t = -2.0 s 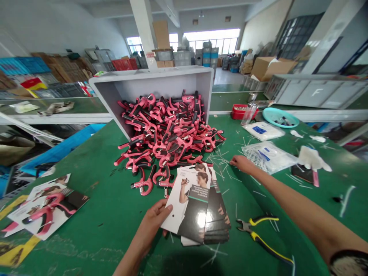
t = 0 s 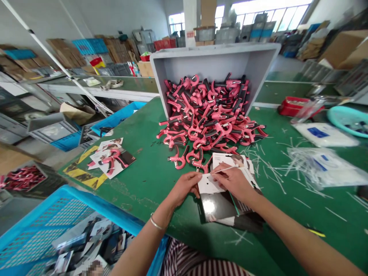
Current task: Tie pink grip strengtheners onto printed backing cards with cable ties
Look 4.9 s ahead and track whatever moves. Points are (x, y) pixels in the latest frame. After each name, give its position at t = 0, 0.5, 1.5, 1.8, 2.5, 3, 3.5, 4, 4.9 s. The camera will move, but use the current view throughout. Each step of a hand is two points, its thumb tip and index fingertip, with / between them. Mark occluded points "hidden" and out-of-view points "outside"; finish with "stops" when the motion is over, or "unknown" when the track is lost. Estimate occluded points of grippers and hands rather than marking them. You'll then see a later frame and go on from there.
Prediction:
printed backing card: (216, 197) (216, 195) (220, 197) (220, 199) (221, 197) (232, 188) (235, 192) stops
pink and black grip strengthener: hidden hidden hidden hidden hidden hidden (254, 143) (233, 197) (235, 190)
white cable tie: (220, 171) (218, 172) (209, 178) (209, 177) (209, 177) (225, 206) (226, 205) hidden hidden
left hand: (202, 177)/(205, 177) (208, 182)/(205, 174) (202, 198)/(204, 197) (210, 188)/(210, 180) (201, 176)/(201, 173) (218, 205)/(213, 195) (198, 187)/(195, 177) (216, 197)/(225, 181) (235, 177)/(238, 174)
right hand: (213, 174)/(212, 176) (212, 175)/(208, 176) (212, 176)/(210, 177) (212, 176)/(210, 176) (210, 181)/(208, 183) (245, 152)/(241, 152) (260, 146)/(257, 142) (247, 205)/(231, 194) (239, 198)/(234, 198)

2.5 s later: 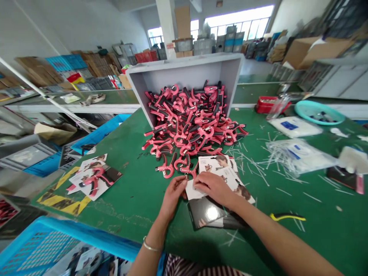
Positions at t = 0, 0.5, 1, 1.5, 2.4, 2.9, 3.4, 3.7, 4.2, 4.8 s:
printed backing card: (206, 200) (216, 189) (219, 193) stops
pink and black grip strengthener: hidden hidden (234, 142) (216, 199) (220, 191) stops
white cable tie: (193, 182) (212, 209) (213, 207) hidden hidden hidden hidden hidden hidden hidden
left hand: (187, 182)/(188, 179) (206, 209)/(202, 199) (184, 194)/(182, 184) (201, 201)/(207, 184) (218, 178)/(221, 174) (219, 184)/(223, 184) (219, 185)/(223, 184) (220, 186)/(223, 185) (219, 185)/(223, 185) (218, 181)/(220, 185)
right hand: (196, 186)/(194, 188) (228, 152)/(225, 152) (239, 144)/(237, 141) (226, 205)/(214, 196) (223, 198)/(220, 199) (224, 187)/(222, 189) (222, 194)/(219, 195) (221, 193)/(220, 197) (221, 193)/(219, 196) (222, 186)/(217, 182)

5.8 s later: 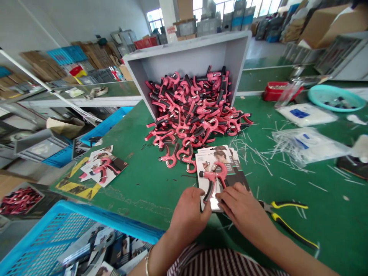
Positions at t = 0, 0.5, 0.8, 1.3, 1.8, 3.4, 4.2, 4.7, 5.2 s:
printed backing card: (217, 180) (217, 180) (217, 180) (217, 180) (217, 180) (209, 184) stops
pink and black grip strengthener: (216, 179) (216, 179) (216, 179) (216, 179) (216, 179) (208, 180) (214, 179) stops
yellow-handled cutting pliers: (273, 210) (273, 210) (273, 210) (273, 210) (273, 210) (276, 205) (241, 187) (232, 183) (235, 183)
white cable tie: (217, 181) (217, 181) (217, 181) (217, 181) (217, 181) (208, 177) (214, 176) stops
white cable tie: hidden (212, 194) (212, 195) (213, 195) (212, 197) (197, 193) hidden hidden hidden
left hand: (207, 202)/(206, 197) (207, 197)/(212, 196) (209, 196)/(211, 196) (210, 196)/(210, 197) (209, 197)/(213, 199) (199, 184)/(203, 185) (206, 186)/(206, 183) stops
right hand: (221, 203)/(219, 202) (216, 197)/(215, 199) (215, 194)/(216, 195) (217, 196)/(220, 200) (217, 197)/(219, 200) (284, 216)/(280, 205) (246, 196)/(234, 178) (236, 191)/(230, 172) (238, 190)/(230, 170)

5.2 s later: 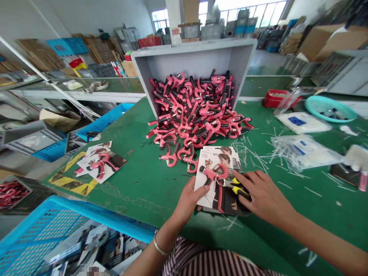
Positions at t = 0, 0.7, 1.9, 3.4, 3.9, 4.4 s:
printed backing card: (214, 182) (214, 182) (185, 159) (112, 146) stops
pink and black grip strengthener: (216, 178) (218, 177) (187, 158) (110, 142) stops
yellow-handled cutting pliers: (235, 185) (232, 183) (211, 194) (279, 197) stops
left hand: (209, 186)/(207, 182) (209, 185)/(208, 182) (192, 176)/(185, 168) (177, 176)/(177, 171) unknown
right hand: (239, 191)/(232, 171) (235, 190)/(230, 170) (210, 205)/(207, 190) (241, 136)/(241, 134) (283, 129)/(281, 132) (282, 141)/(278, 140)

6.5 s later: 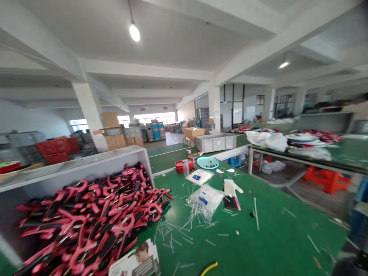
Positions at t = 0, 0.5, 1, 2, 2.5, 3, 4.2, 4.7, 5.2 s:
printed backing card: (133, 265) (133, 265) (133, 265) outside outside outside outside outside outside
white cable tie: hidden hidden outside (144, 249) outside outside outside outside hidden

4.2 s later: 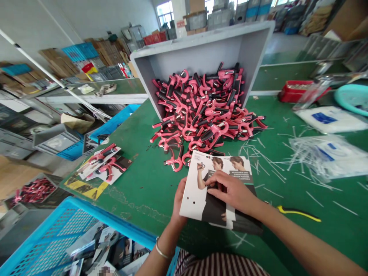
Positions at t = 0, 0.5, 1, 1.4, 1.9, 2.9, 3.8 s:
printed backing card: (205, 188) (208, 191) (212, 185) (221, 194) (234, 200) (219, 195) (221, 196)
white cable tie: (207, 188) (213, 199) hidden hidden hidden hidden hidden
white cable tie: hidden hidden (269, 158) (261, 163) (240, 180) (211, 178) (206, 181)
left hand: (194, 187)/(192, 180) (205, 193)/(204, 184) (200, 190)/(200, 183) (200, 182)/(201, 178) (206, 184)/(209, 179) (192, 176)/(198, 174) (197, 197)/(197, 196)
right hand: (210, 190)/(206, 187) (253, 174)/(248, 172) (267, 161)/(272, 166) (266, 162)/(262, 165) (235, 179)/(235, 182) (216, 177)/(217, 181) (209, 178)/(208, 181)

